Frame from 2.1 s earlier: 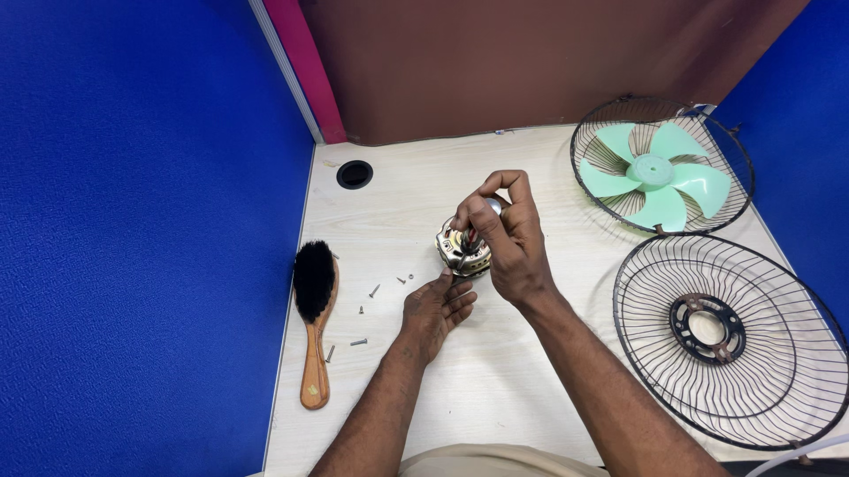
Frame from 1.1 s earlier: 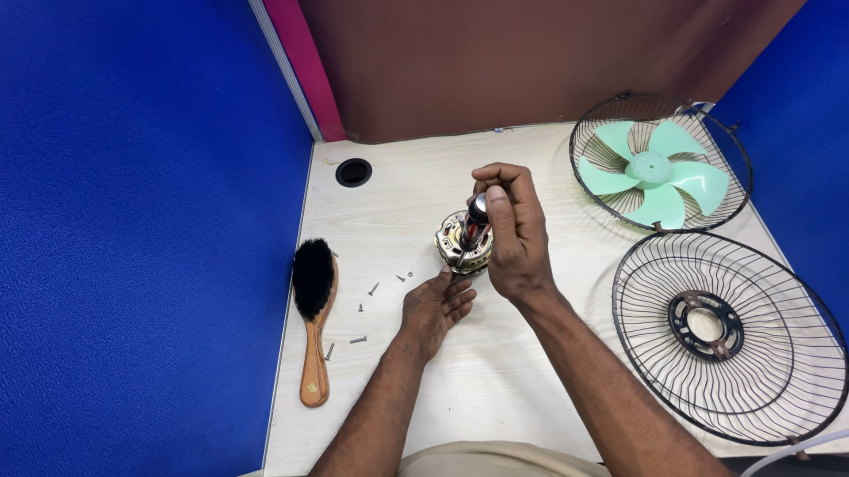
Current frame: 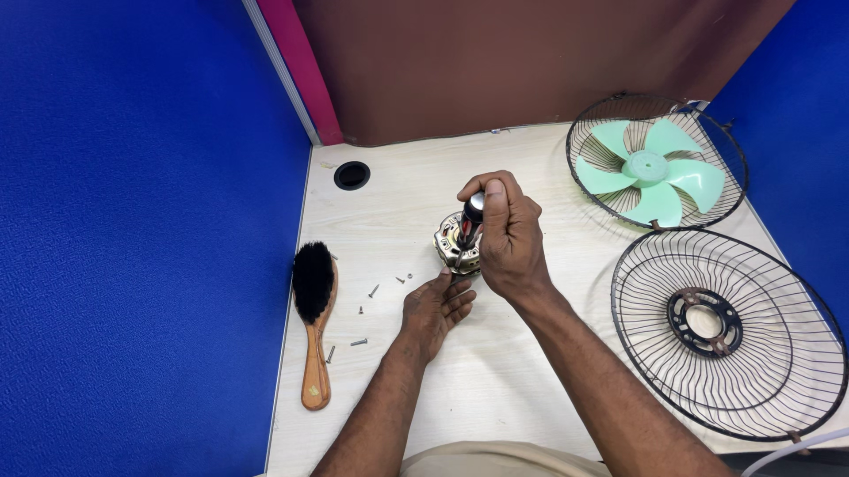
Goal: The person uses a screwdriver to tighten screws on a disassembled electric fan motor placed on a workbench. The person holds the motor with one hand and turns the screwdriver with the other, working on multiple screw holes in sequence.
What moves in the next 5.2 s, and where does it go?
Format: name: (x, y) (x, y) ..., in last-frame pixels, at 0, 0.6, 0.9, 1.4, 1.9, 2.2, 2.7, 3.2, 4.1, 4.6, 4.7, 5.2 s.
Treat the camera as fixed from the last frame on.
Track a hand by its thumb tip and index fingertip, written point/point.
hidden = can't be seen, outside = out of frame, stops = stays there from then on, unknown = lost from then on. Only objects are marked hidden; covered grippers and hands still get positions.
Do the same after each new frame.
red and black screwdriver: (470, 227) (476, 233) (482, 235) (488, 235) (491, 232) (475, 230) (458, 223) stops
right hand: (495, 185)/(463, 205) (500, 193)/(474, 217) (495, 193)/(498, 193) (489, 196)/(506, 196) (460, 208)/(493, 191) (450, 209)/(480, 194) (450, 228)/(454, 183) (447, 233)/(448, 197) (459, 231)/(447, 194) (452, 227)/(446, 198) (443, 239)/(447, 201) (445, 237)/(442, 201)

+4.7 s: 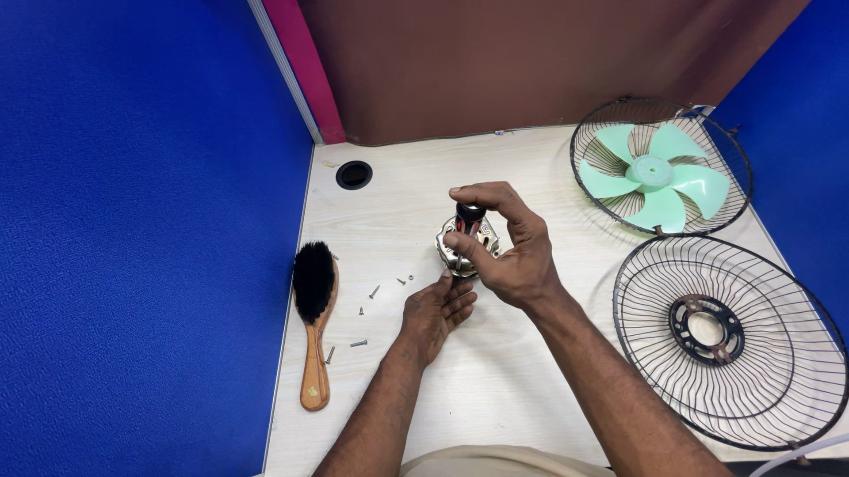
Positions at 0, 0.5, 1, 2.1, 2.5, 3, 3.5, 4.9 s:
right hand: (448, 243)/(453, 205) (449, 241)/(447, 205) (447, 246)/(452, 204) (457, 231)/(439, 199) (439, 235)/(439, 205) (437, 232)/(443, 207) (451, 226)/(441, 198) (450, 235)/(449, 197)

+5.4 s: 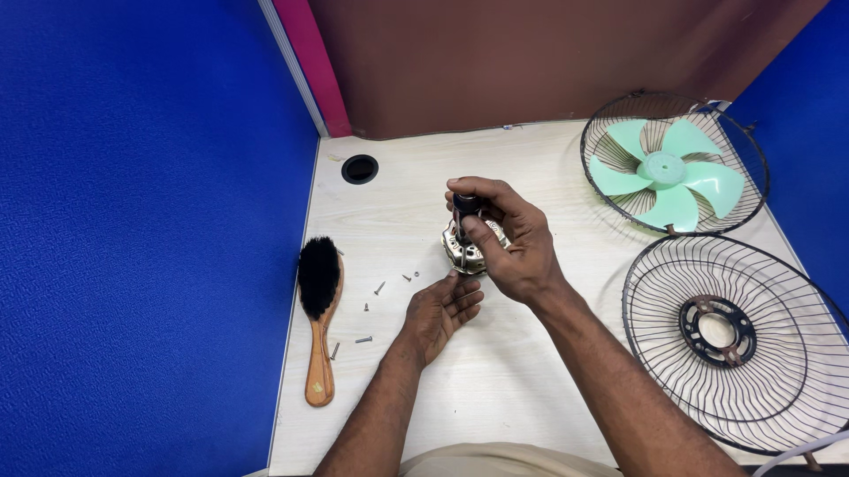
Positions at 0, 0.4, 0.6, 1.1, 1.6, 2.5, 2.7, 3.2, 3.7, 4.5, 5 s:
right hand: (466, 225)/(454, 194) (458, 224)/(456, 199) (468, 222)/(451, 188) (467, 224)/(449, 192) (453, 227)/(450, 195) (457, 224)/(450, 192) (448, 230)/(451, 194) (447, 231)/(444, 198) (456, 220)/(444, 195) (447, 231)/(447, 197) (458, 225)/(448, 191)

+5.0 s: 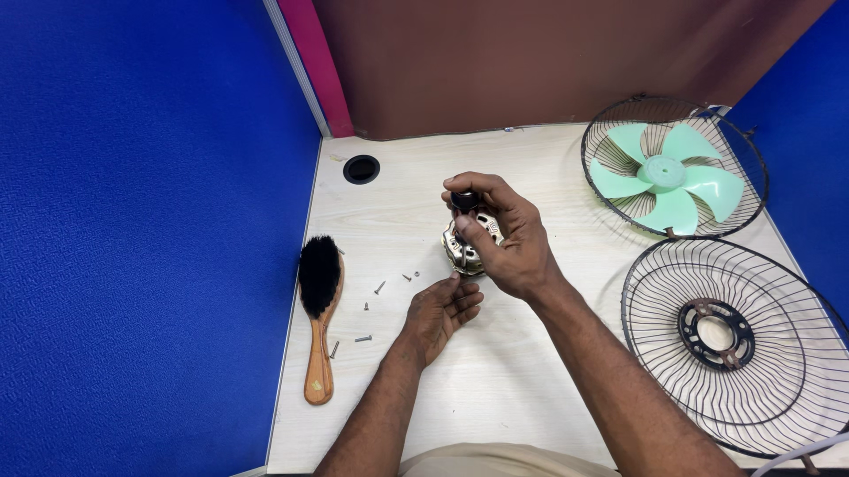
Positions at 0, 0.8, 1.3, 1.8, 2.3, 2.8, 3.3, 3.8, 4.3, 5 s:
red and black screwdriver: (464, 223) (467, 221) (471, 226) (469, 225) (469, 225) (467, 221) (474, 214) (507, 189) (538, 210) (521, 244)
right hand: (459, 224)/(450, 190) (444, 232)/(449, 195) (459, 225)/(454, 198) (466, 225)/(453, 195) (447, 229)/(448, 198) (456, 226)/(450, 190) (471, 214)/(467, 173) (519, 180)/(540, 140) (545, 216)/(572, 214) (519, 281)/(522, 264)

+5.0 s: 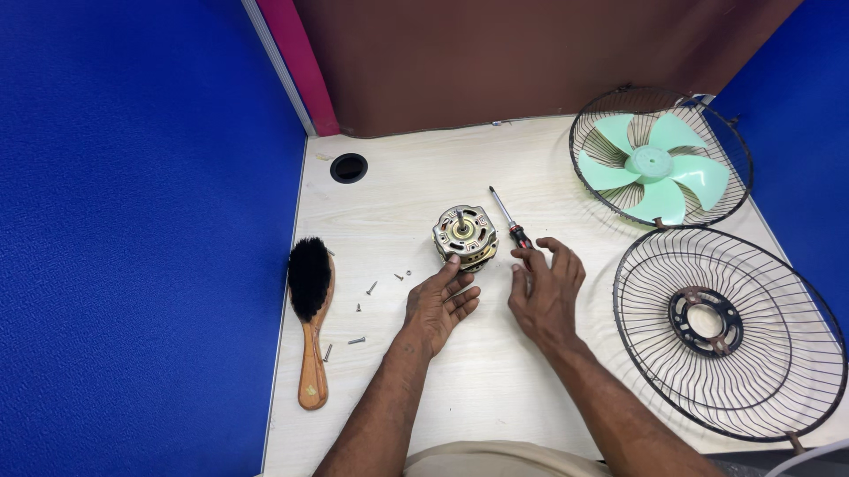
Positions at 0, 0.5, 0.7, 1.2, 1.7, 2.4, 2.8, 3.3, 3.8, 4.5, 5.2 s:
small metal screw: (450, 260) (450, 260) (450, 260) (450, 260) (451, 259) (450, 259) (449, 262) hidden hidden (457, 256) (483, 280)
left hand: (455, 259)/(463, 271) (451, 264)/(459, 271) (449, 262)/(458, 271) (446, 262)/(460, 270) (441, 265)/(456, 271) (442, 268)/(458, 270) (441, 269)/(458, 272) (437, 267)/(458, 269) (434, 265)/(458, 270) (444, 267)/(462, 272) (478, 312)/(462, 284)
right hand: (517, 272)/(519, 256) (481, 299)/(491, 265) (481, 283)/(501, 276) (471, 271)/(465, 251) (459, 267)/(458, 252) (458, 269)/(457, 249) (462, 276)/(451, 261) (471, 276)/(451, 262) (464, 265)/(452, 256) (471, 249)/(467, 247) (495, 273)/(494, 278)

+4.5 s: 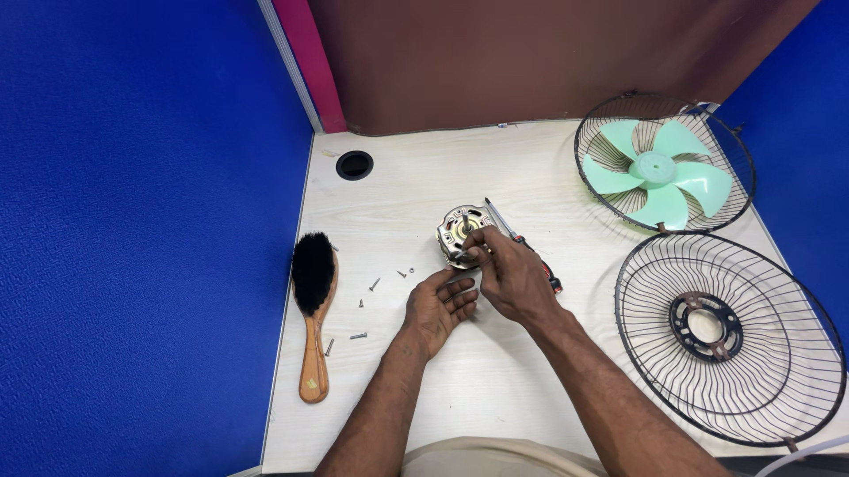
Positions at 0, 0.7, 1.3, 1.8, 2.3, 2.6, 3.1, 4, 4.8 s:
small metal screw: (460, 256) (486, 281) (477, 281) (459, 282) (451, 283) (418, 293) hidden hidden hidden
left hand: (448, 267)/(465, 273) (481, 312)/(465, 284) (473, 302)/(465, 297) (444, 300)/(438, 297) (417, 302)/(407, 299) (403, 307)/(393, 303) (390, 314)/(379, 304) (404, 293)/(396, 280) (469, 278)/(442, 238)
right hand: (476, 249)/(471, 247) (498, 274)/(497, 279) (490, 274)/(482, 278) (469, 272)/(463, 278) (458, 281)/(456, 280) (423, 302)/(421, 294) (401, 323)/(384, 297) (421, 294)/(407, 281) (526, 267)/(532, 246)

